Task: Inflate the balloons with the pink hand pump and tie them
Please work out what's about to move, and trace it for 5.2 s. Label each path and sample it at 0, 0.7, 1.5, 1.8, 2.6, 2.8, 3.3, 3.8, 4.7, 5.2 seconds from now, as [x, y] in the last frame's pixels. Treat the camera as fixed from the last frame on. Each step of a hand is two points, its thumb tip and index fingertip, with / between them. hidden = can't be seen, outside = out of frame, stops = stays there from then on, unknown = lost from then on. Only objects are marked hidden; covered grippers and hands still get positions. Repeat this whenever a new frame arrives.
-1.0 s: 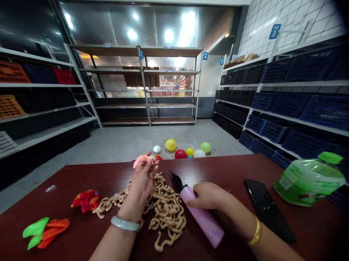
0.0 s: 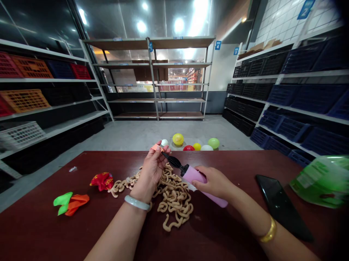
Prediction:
peach balloon: [156, 148] [162, 148] [165, 146] [166, 146] [164, 149] [157, 149] [133, 149] [120, 138] [138, 138] [146, 138]
pink hand pump: [200, 182] [203, 182] [203, 180] [203, 180] [201, 179] [190, 172] [182, 172] [187, 174] [186, 178] [184, 175]
left hand: [161, 147]/[161, 142] [169, 148]/[168, 145] [170, 148]/[169, 145] [173, 149]/[171, 143] [175, 149]/[176, 151] [167, 147]/[166, 150] [146, 144]/[143, 146] [138, 143]/[137, 144] [152, 146]/[152, 148] [164, 148]/[163, 152]
right hand: [193, 184]/[192, 174] [196, 182]/[192, 176] [196, 179]/[191, 173] [196, 178]/[190, 173] [193, 179]/[189, 171] [187, 186]/[187, 161] [188, 183]/[184, 161] [194, 184]/[189, 164] [194, 182]/[190, 164] [188, 186]/[186, 170]

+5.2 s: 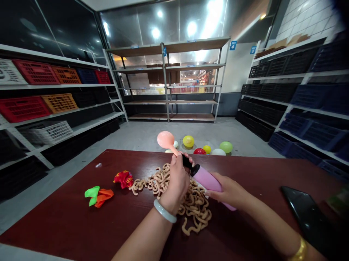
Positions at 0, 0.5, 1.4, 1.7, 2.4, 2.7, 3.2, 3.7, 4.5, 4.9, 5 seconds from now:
peach balloon: [166, 140] [170, 147] [168, 153] [168, 143] [149, 153] [152, 148] [150, 146] [149, 143] [161, 145] [128, 143] [129, 142]
pink hand pump: [207, 180] [205, 177] [213, 184] [212, 187] [191, 169] [198, 172] [207, 170] [203, 171] [205, 176] [211, 169] [214, 168]
left hand: [183, 151]/[181, 154] [185, 153]/[185, 155] [185, 153]/[187, 152] [186, 152]/[187, 149] [167, 147]/[165, 150] [166, 149]/[162, 150] [175, 151]/[172, 153] [174, 150]/[171, 153] [188, 154]/[186, 158] [163, 145]/[160, 147] [166, 145]/[162, 148]
right hand: [206, 191]/[203, 174] [207, 189]/[206, 177] [169, 147]/[178, 153] unknown

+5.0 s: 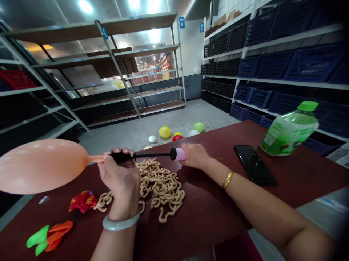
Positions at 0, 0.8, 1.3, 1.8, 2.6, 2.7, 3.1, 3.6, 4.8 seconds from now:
peach balloon: [43, 167] [71, 165] [115, 151] [85, 163] [67, 167] [79, 166] [102, 149] [94, 160] [104, 154]
pink hand pump: [178, 154] [177, 155] [174, 161] [179, 157] [179, 158] [179, 159] [175, 162] [180, 156] [174, 161]
left hand: [113, 151]/[110, 155] [119, 151]/[114, 153] [151, 150]/[150, 153] [125, 150]/[123, 153] [118, 150]/[117, 155] [125, 150]/[125, 155] [146, 151]/[146, 155] [137, 150]/[139, 153] [146, 152]/[146, 154]
right hand: [180, 160]/[182, 152] [180, 161]/[182, 153] [175, 166]/[179, 159] [183, 163]/[185, 156] [182, 164]/[185, 157] [182, 165]/[184, 158] [177, 169]/[180, 161] [184, 161]/[186, 153] [178, 165]/[180, 158]

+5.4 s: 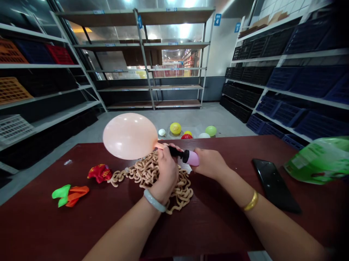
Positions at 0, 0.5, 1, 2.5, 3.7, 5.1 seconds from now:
peach balloon: [130, 136] [92, 142] [128, 132] [113, 152] [140, 136] [140, 135]
left hand: [166, 142]/[165, 146] [142, 135]/[140, 138] [169, 143]/[168, 146] [160, 140]/[158, 144] [168, 143]/[168, 146] [171, 146]/[173, 147]
right hand: [192, 164]/[196, 158] [195, 160]/[199, 155] [188, 165]/[193, 158] [196, 167]/[198, 160] [190, 168]/[193, 160] [183, 167]/[182, 154]

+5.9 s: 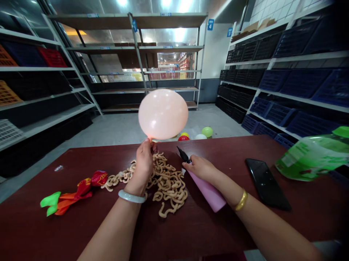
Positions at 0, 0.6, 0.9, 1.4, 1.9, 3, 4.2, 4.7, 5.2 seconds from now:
peach balloon: [163, 114] [159, 122] [148, 115] [151, 118] [133, 103] [135, 119] [153, 116] [166, 118] [148, 108]
short piece of tan cord: hidden hidden hidden hidden hidden [162, 140] [157, 140] [145, 144] [151, 141]
left hand: [149, 137]/[151, 148] [158, 138]/[160, 142] [158, 139]/[157, 143] [139, 141]/[137, 148] [138, 134]/[139, 140] [134, 134]/[137, 140] [156, 137]/[157, 142] [155, 140]/[151, 146] [152, 137]/[149, 144]
right hand: [183, 163]/[190, 164] [186, 165]/[191, 158] [181, 169]/[179, 168] [156, 178]/[162, 172] [157, 175]/[163, 170] [165, 128]/[164, 122] [159, 137]/[158, 140] [128, 137]/[129, 138] [154, 140]/[147, 146]

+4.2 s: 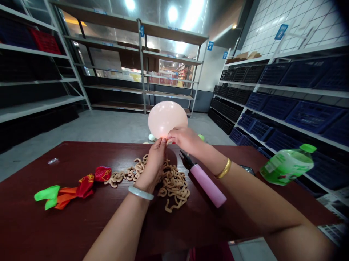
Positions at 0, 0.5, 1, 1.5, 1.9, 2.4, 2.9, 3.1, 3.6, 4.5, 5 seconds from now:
peach balloon: [167, 119] [179, 122] [162, 111] [168, 117] [172, 124] [181, 126] [184, 129] [185, 131] [182, 131] [187, 125] [180, 123]
short piece of tan cord: [168, 141] [159, 142] [161, 141] [162, 142] [168, 146] [177, 150] [181, 154] stops
left hand: [168, 138]/[168, 143] [167, 140]/[162, 146] [164, 137]/[162, 143] [164, 141]/[162, 145] [169, 143]/[169, 148] [176, 145]/[178, 152] [181, 150]/[182, 156] [180, 150]/[182, 156] [182, 154]/[181, 158] [184, 149]/[184, 155] [185, 152]/[185, 156]
right hand: [170, 138]/[169, 141] [147, 134]/[145, 136] [162, 140]/[154, 145] [163, 145]/[164, 146] [171, 148]/[172, 152] [181, 148]/[180, 154] [185, 151]/[183, 151] [184, 152]/[183, 154] [183, 153]/[183, 153] [187, 149]/[185, 153] [185, 150]/[187, 150]

